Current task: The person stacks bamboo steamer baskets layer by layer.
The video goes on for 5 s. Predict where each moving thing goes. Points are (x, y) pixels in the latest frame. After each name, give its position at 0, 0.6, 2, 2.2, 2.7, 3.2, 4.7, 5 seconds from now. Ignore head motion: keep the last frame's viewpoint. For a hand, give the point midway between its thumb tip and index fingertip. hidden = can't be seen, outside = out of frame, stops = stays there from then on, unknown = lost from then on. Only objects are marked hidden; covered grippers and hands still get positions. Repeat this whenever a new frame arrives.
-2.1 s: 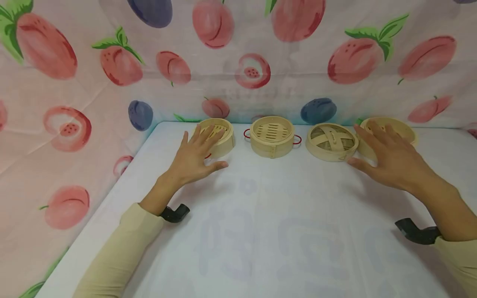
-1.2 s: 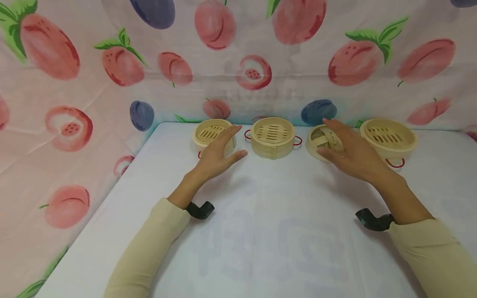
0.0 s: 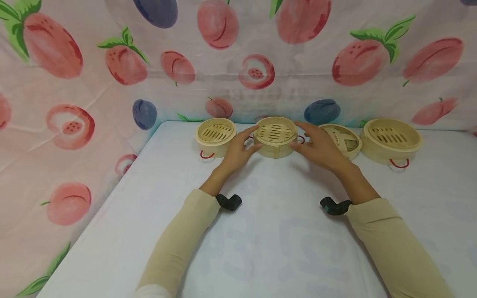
bamboo steamer basket with red handles: (276, 137) (276, 137) (278, 138) (278, 138) (278, 143) (276, 151) (270, 175) (269, 177)
left hand: (261, 135) (260, 138) (262, 138) (262, 137) (260, 142) (257, 151) (251, 175) (250, 177)
right hand: (292, 134) (290, 140) (292, 144) (293, 145) (296, 151) (294, 160) (289, 184) (289, 186)

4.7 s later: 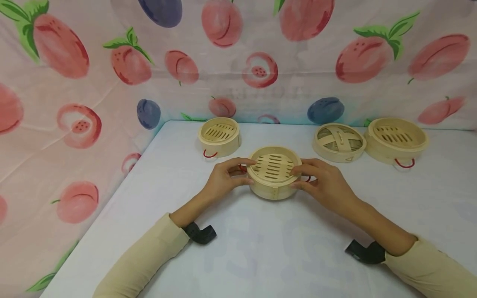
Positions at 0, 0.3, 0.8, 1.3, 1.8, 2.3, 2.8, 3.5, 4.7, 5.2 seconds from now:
left hand: (255, 172) (255, 174) (255, 175) (252, 171) (238, 155) (217, 141) stops
right hand: (293, 181) (293, 184) (296, 178) (297, 175) (298, 173) (298, 171) stops

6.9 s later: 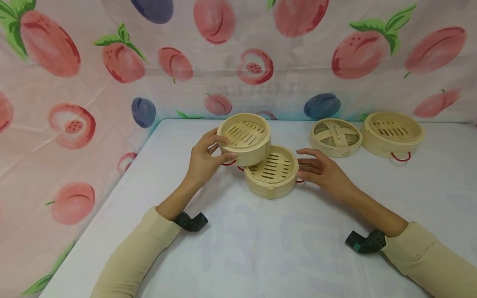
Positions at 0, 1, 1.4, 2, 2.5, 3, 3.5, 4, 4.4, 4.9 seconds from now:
bamboo steamer basket with red handles: (244, 140) (259, 148) (264, 152) (268, 155) (271, 156) stops
left hand: (233, 148) (247, 157) (252, 161) unknown

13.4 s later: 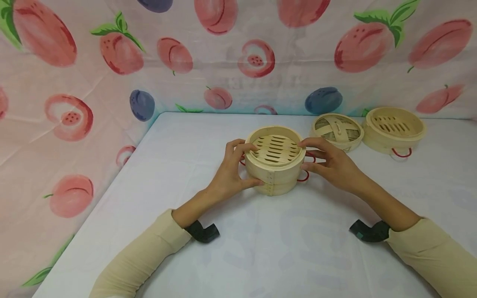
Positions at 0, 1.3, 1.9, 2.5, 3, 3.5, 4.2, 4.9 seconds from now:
right hand: (302, 156) (302, 153) (319, 139) (377, 115) (400, 122) (401, 132) (399, 138) (401, 134)

